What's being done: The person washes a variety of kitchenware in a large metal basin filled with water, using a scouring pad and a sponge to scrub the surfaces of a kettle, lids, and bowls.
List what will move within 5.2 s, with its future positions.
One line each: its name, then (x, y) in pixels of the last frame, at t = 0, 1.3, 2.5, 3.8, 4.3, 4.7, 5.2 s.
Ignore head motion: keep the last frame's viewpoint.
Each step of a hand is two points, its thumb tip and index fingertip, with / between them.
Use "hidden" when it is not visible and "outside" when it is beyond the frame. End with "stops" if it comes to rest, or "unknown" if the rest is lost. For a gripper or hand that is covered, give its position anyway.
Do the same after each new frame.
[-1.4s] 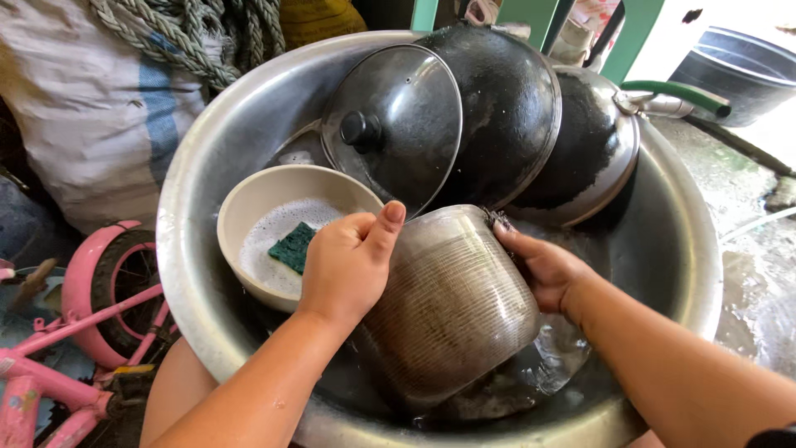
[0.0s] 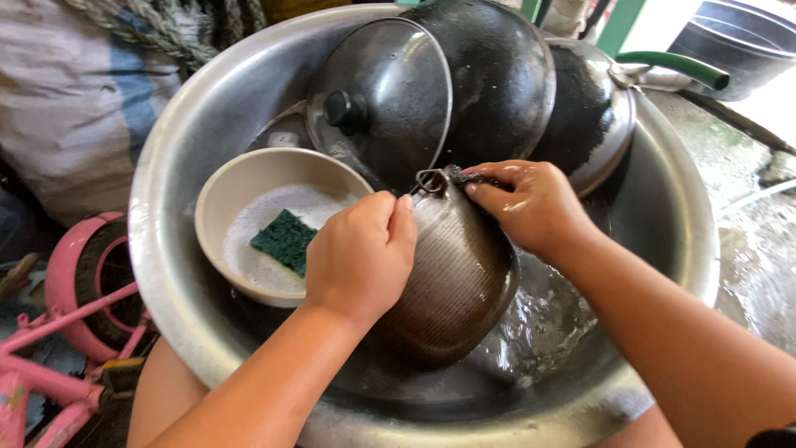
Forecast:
ribbed metal pot: (442, 274) (433, 318) (452, 295) (445, 285) (448, 281) (447, 279) (453, 278)
steel wool scouring pad: (460, 177) hidden (521, 227) (494, 197) (483, 188) (491, 202) (493, 190)
left hand: (409, 198)/(389, 233) (432, 226)/(416, 250) (445, 222)/(440, 241) (426, 202)/(425, 215) (424, 203)/(425, 220) (424, 202)/(420, 221) (430, 206)/(423, 227)
right hand: (468, 190)/(464, 179) (489, 206)/(473, 196) (541, 199)/(524, 203) (463, 195)/(470, 184) (460, 189)/(465, 180) (464, 200)/(466, 189) (474, 196)/(465, 181)

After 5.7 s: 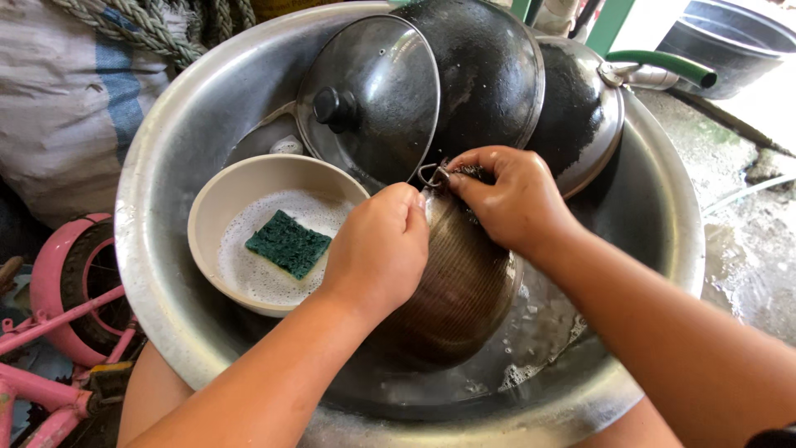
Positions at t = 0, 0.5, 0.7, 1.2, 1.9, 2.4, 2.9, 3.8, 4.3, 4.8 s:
ribbed metal pot: (445, 276) (445, 274) (443, 276) (448, 271) (442, 272) (434, 269) (434, 269) (427, 279) (453, 280) (440, 273)
steel wool scouring pad: (470, 175) (477, 179) (471, 169) (519, 213) (444, 151) (450, 162) (453, 195) (474, 227) (474, 204) (474, 185)
left hand: (421, 199)/(414, 222) (421, 202)/(413, 222) (421, 199)/(415, 218) (429, 192)/(415, 222) (428, 182)/(414, 207) (426, 176)/(415, 202) (420, 168)/(416, 204) (421, 172)/(403, 229) (431, 221)/(403, 251) (422, 197)/(390, 234)
right hand: (454, 184)/(453, 177) (458, 180)/(457, 170) (455, 179)/(455, 170) (523, 209)/(531, 225) (431, 148)/(447, 135) (463, 176)/(461, 145) (461, 211)/(460, 193) (456, 219)/(453, 203) (509, 221)/(503, 243) (478, 186)/(474, 169)

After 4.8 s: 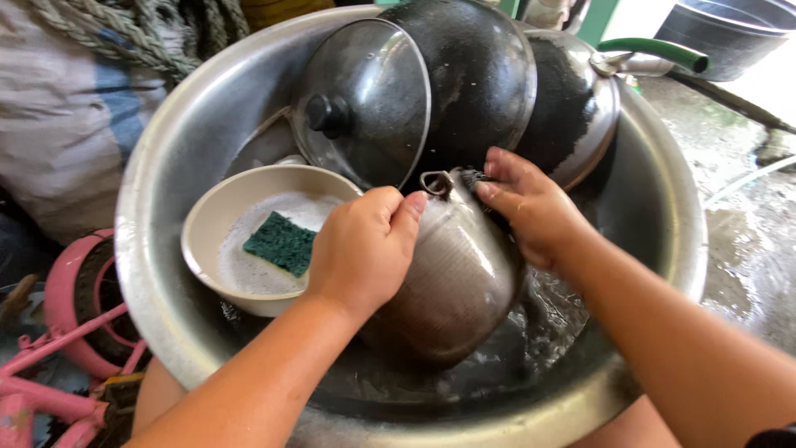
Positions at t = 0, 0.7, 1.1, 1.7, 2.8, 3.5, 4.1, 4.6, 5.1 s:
ribbed metal pot: (443, 271) (409, 301) (424, 271) (415, 276) (413, 270) (419, 282) (422, 280) (422, 272) (422, 272)
steel wool scouring pad: (476, 182) (451, 187) (436, 186) (407, 183) hidden hidden hidden (479, 156) (503, 172)
green and yellow sponge: (281, 244) (281, 244) (281, 244) (281, 244) (281, 244) (281, 244) (281, 244) (311, 250) (317, 225)
left hand: (421, 197)/(392, 234) (418, 221)/(403, 235) (386, 223)/(368, 257) (391, 203)/(381, 234) (391, 200)/(379, 233) (407, 185)/(382, 206) (398, 189)/(393, 214) (334, 273)/(313, 234) (325, 242)/(311, 222)
right hand: (480, 183)/(476, 165) (455, 191)/(445, 169) (528, 214)/(526, 223) (426, 193)/(422, 175) (447, 227)/(456, 175) (527, 208)/(517, 229) (446, 187)/(442, 180) (487, 155)/(479, 145) (483, 180)/(487, 154)

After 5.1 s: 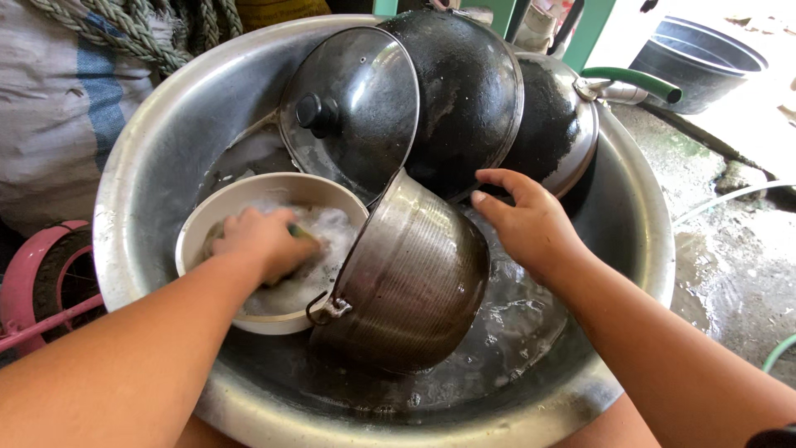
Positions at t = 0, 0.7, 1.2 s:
green and yellow sponge: (301, 234) (368, 119) (523, 174)
left hand: (307, 251)/(292, 229) (373, 43)/(381, 96) (560, 36)/(513, 117)
right hand: (471, 197)/(475, 172) (478, 150)/(447, 149) (469, 137)/(446, 139)

